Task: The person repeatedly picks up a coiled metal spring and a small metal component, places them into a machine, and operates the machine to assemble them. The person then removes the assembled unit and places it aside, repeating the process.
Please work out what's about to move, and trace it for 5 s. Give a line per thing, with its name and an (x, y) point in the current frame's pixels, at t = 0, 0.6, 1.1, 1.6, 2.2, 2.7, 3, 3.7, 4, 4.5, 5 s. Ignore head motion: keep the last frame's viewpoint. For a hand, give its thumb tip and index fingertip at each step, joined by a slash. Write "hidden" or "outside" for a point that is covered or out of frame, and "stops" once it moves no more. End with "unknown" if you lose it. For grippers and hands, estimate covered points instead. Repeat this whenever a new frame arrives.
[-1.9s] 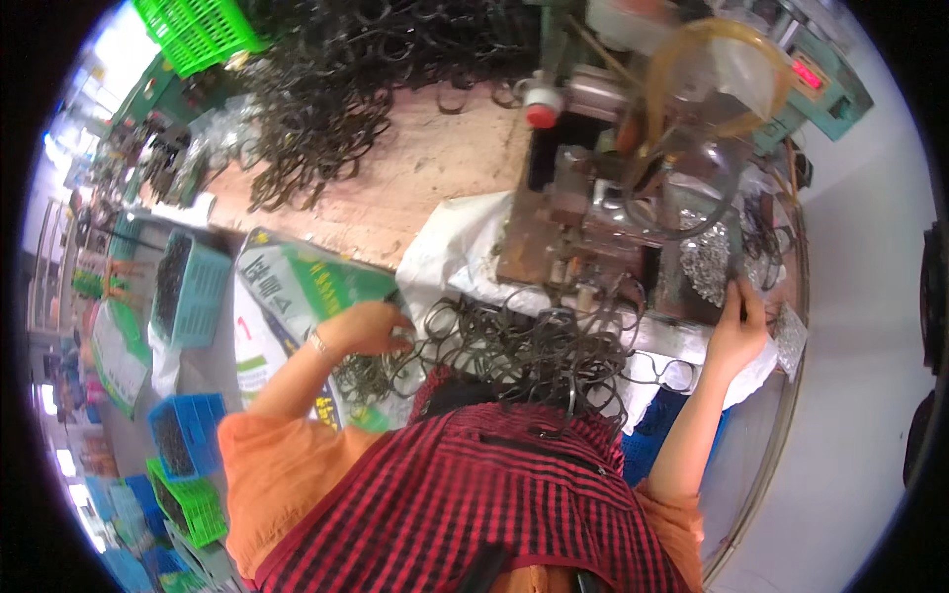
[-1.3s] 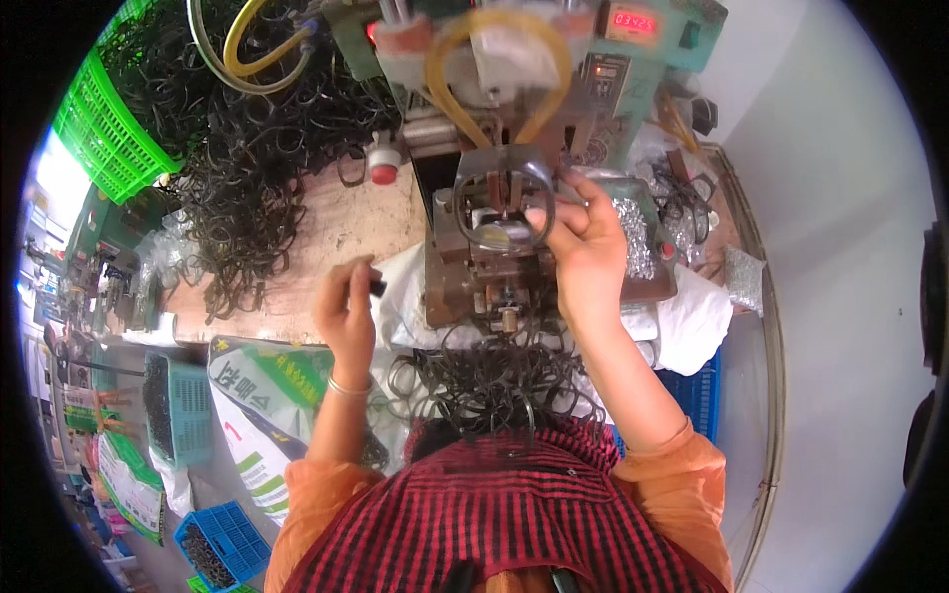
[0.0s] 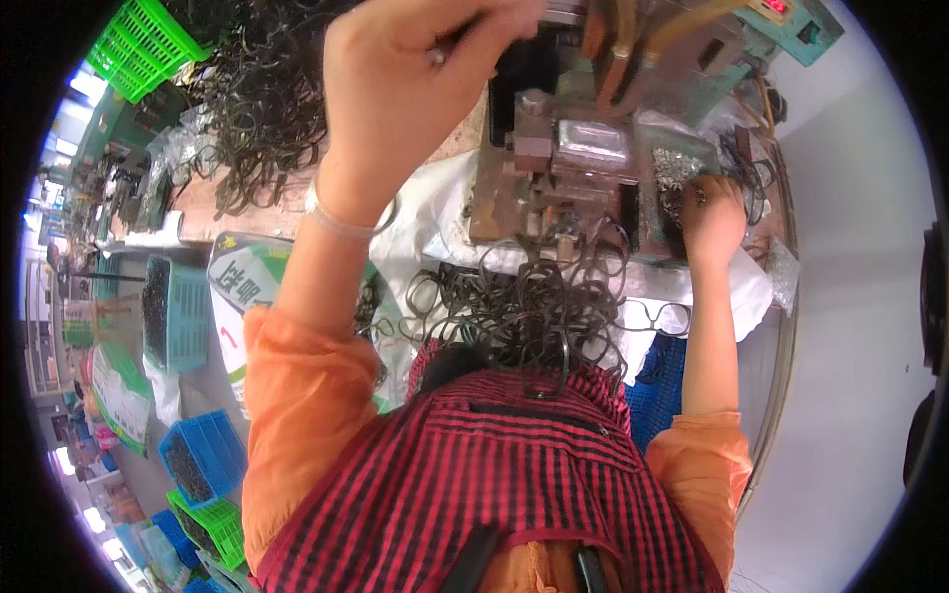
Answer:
tangled pile of black eyeglass frames: (267, 89) (267, 89) (267, 89) (267, 89) (267, 89) (266, 15) (293, 27) (309, 50) (318, 55) (290, 57) (325, 43)
left hand: (508, 35)/(511, 14) (408, 105)/(420, 71) (489, 22)/outside (503, 17)/outside (191, 162)/(183, 173) (238, 112)/(243, 128) (298, 83)/(286, 115) (325, 149)/(317, 157) (325, 118)/(320, 139) (344, 105)/(331, 137) (325, 119)/(331, 121)
right hand: (692, 187)/(700, 185) (651, 150)/(649, 141) (608, 132)/(592, 134) (610, 135)/(598, 125) (396, 153)/(382, 107) (285, 50)/(261, 30) (336, 22)/(294, 4) outside outside (338, 7)/outside (723, 284)/(734, 272)

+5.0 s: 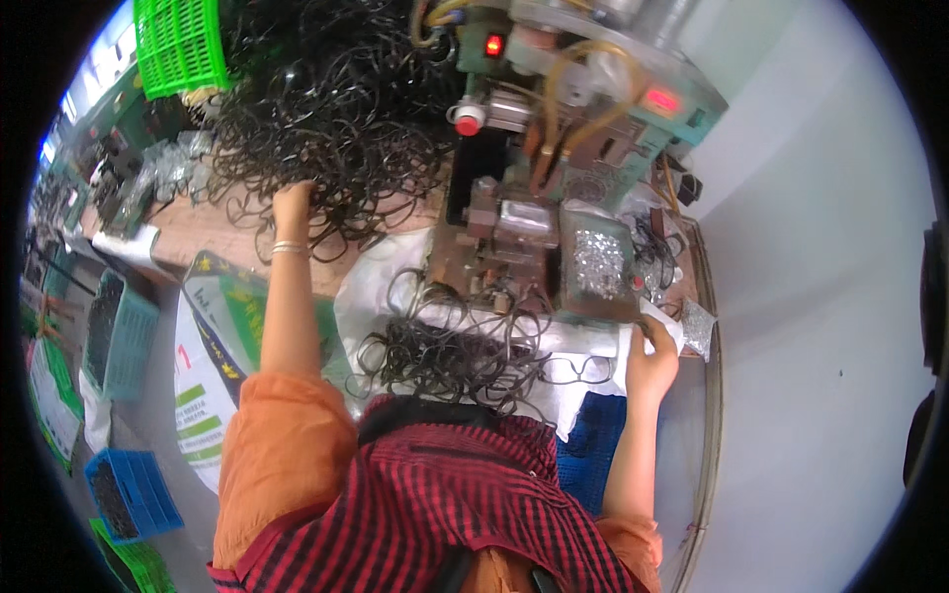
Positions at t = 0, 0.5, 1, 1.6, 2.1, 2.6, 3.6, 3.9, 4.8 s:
black eyeglass frame: hidden (325, 227) (524, 213) (593, 223) (593, 223) (523, 221) hidden hidden hidden
black eyeglass frame: hidden hidden hidden hidden (250, 240) (429, 259) (505, 221) (589, 228) (589, 228)
left hand: (309, 180)/(313, 184) (306, 208)/(307, 192) (512, 227)/(538, 216) (306, 199)/(314, 187) (243, 235)/(240, 238) (451, 250)/(459, 259) (504, 226)/(527, 219) (500, 241)/(520, 233) (217, 226)/(221, 222)
right hand: (638, 331)/(646, 320) (610, 262)/(612, 256) (618, 254)/(622, 253) (622, 260)/(626, 257) (634, 283)/(636, 274) (545, 219)/(562, 199) (607, 253)/(613, 250) (615, 260)/(616, 256) (625, 289)/(628, 280)

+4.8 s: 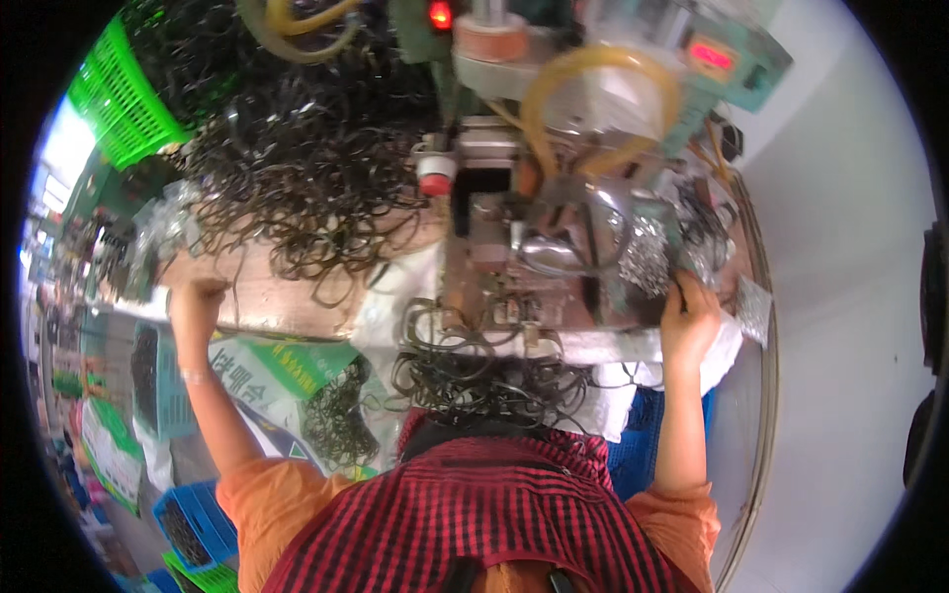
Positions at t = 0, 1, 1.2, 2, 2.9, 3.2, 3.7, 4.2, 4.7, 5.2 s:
black eyeglass frame: (222, 282) (305, 202) (324, 117) (540, 216) (621, 216) (621, 216) (559, 215) hidden hidden hidden
black eyeglass frame: hidden hidden hidden hidden hidden (293, 251) (460, 254) (379, 221) (542, 211) (615, 222)
left hand: (219, 283)/(222, 278) (327, 269)/(321, 237) (374, 205)/(378, 170) (527, 259)/(538, 255) (273, 221)/(262, 228) (289, 246)/(283, 240) (466, 296)/(470, 302) (424, 289)/(431, 281) (519, 259)/(548, 249) (241, 275)/(238, 264)
right hand: (677, 286)/(679, 275) (554, 229)/(567, 196) (552, 225)/(579, 186) (650, 257)/(660, 256) (650, 238)/(653, 225) (685, 291)/(690, 282) (569, 228)/(590, 194) (588, 244)/(591, 203) (641, 255)/(648, 245) (669, 246)/(673, 240)

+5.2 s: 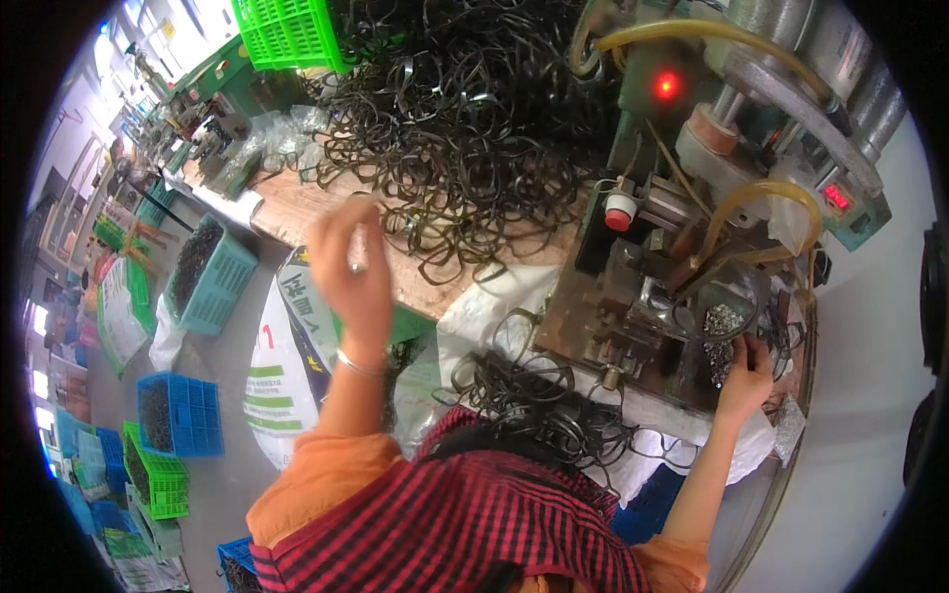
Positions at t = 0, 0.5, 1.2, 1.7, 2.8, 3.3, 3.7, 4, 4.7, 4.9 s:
black eyeglass frame: (715, 304) (715, 304) (668, 281) hidden hidden hidden hidden hidden hidden hidden
black eyeglass frame: hidden (452, 209) (621, 265) (652, 236) (693, 286) (693, 286) (684, 284) (686, 283) (711, 343) (741, 333)
black eyeglass frame: hidden hidden hidden hidden hidden (511, 247) (571, 281) (412, 373) (702, 279) (696, 286)
left hand: (371, 216)/(374, 205) (442, 195)/(437, 191) (583, 331)/(594, 317) (608, 296)/(643, 295) (570, 172)/(554, 178) (513, 234)/(486, 237) (539, 279)/(547, 293) (403, 283)/(406, 269) (649, 298)/(681, 297) (649, 303)/(678, 300)
right hand: (742, 340)/(747, 336) (751, 385)/(756, 377) (677, 285)/(694, 257) (719, 348)/(731, 342) (727, 343)/(731, 338) (706, 312)/(719, 296) (681, 287)/(701, 260) (662, 344)/(700, 273) (724, 351)/(736, 340) (739, 341)/(751, 337)

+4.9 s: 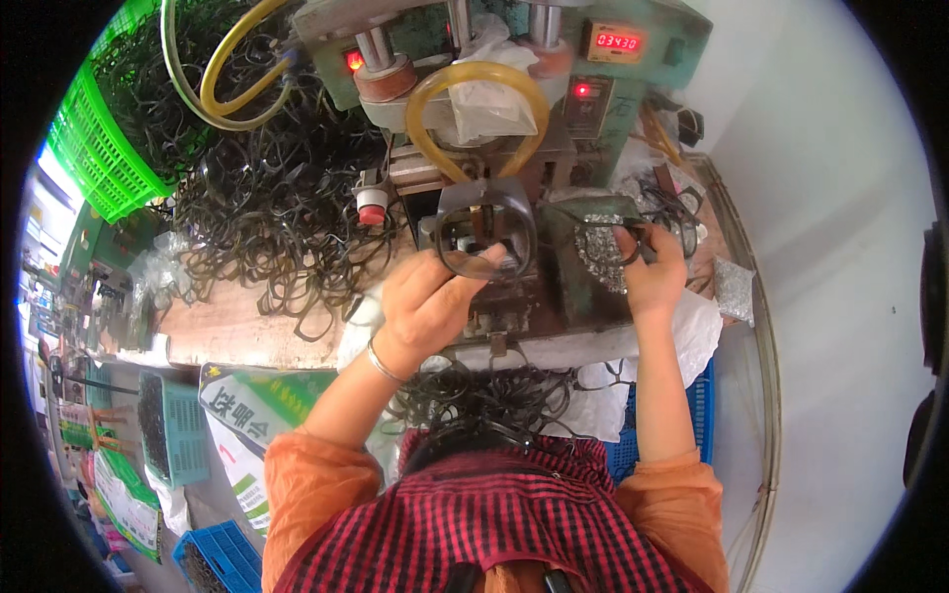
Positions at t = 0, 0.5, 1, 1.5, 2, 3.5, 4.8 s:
black eyeglass frame: (485, 231) (493, 235) (493, 235) (387, 278) hidden hidden hidden
black eyeglass frame: hidden hidden (316, 229) (222, 443) (386, 222) (525, 236) hidden
black eyeglass frame: hidden hidden hidden hidden hidden (292, 302) (478, 210)
left hand: (474, 266)/(492, 250) (289, 258)/(284, 242) (318, 269)/(320, 259) (190, 378)/(199, 365) (405, 286)/(413, 280) (298, 306)/(292, 300) (460, 269)/(478, 256)
right hand: (622, 243)/(633, 232) (619, 247)/(625, 239) (623, 257)/(625, 247) (502, 235)/(520, 198) (553, 262)/(553, 213) (664, 303)/(670, 293) (609, 254)/(619, 245)

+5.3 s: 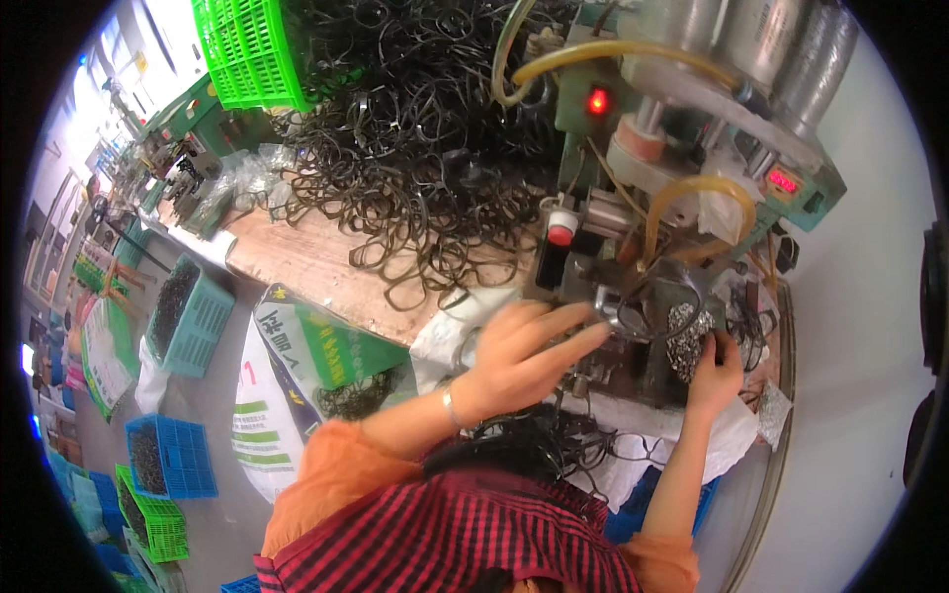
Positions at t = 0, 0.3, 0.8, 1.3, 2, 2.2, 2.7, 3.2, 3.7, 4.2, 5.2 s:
black eyeglass frame: (660, 304) (660, 304) (660, 304) (661, 263) hidden hidden hidden hidden hidden hidden hidden
black eyeglass frame: hidden hidden (425, 240) (508, 239) (623, 263) (615, 287) (618, 283) (632, 294) (621, 292) (621, 292) hidden
black eyeglass frame: hidden hidden hidden hidden hidden hidden hidden hidden hidden (429, 153) (636, 277)
left hand: (561, 331)/(585, 320) (415, 188)/(411, 179) (433, 274)/(433, 272) (528, 312)/(537, 319) (601, 306)/(623, 305) (603, 312)/(626, 309) (594, 316)/(628, 309) (592, 321)/(615, 313) (485, 182)/(468, 184) (428, 196)/(434, 178) (589, 313)/(624, 309)
right hand: (713, 338)/(716, 333) (708, 336)/(714, 327) (712, 401)/(718, 392) (636, 294)/(658, 271) (699, 339)/(706, 338) (705, 338)/(710, 337) (690, 372)/(696, 367) (703, 345)/(712, 337) (707, 360)/(712, 352) (664, 314)/(679, 297) (688, 335)/(697, 331)

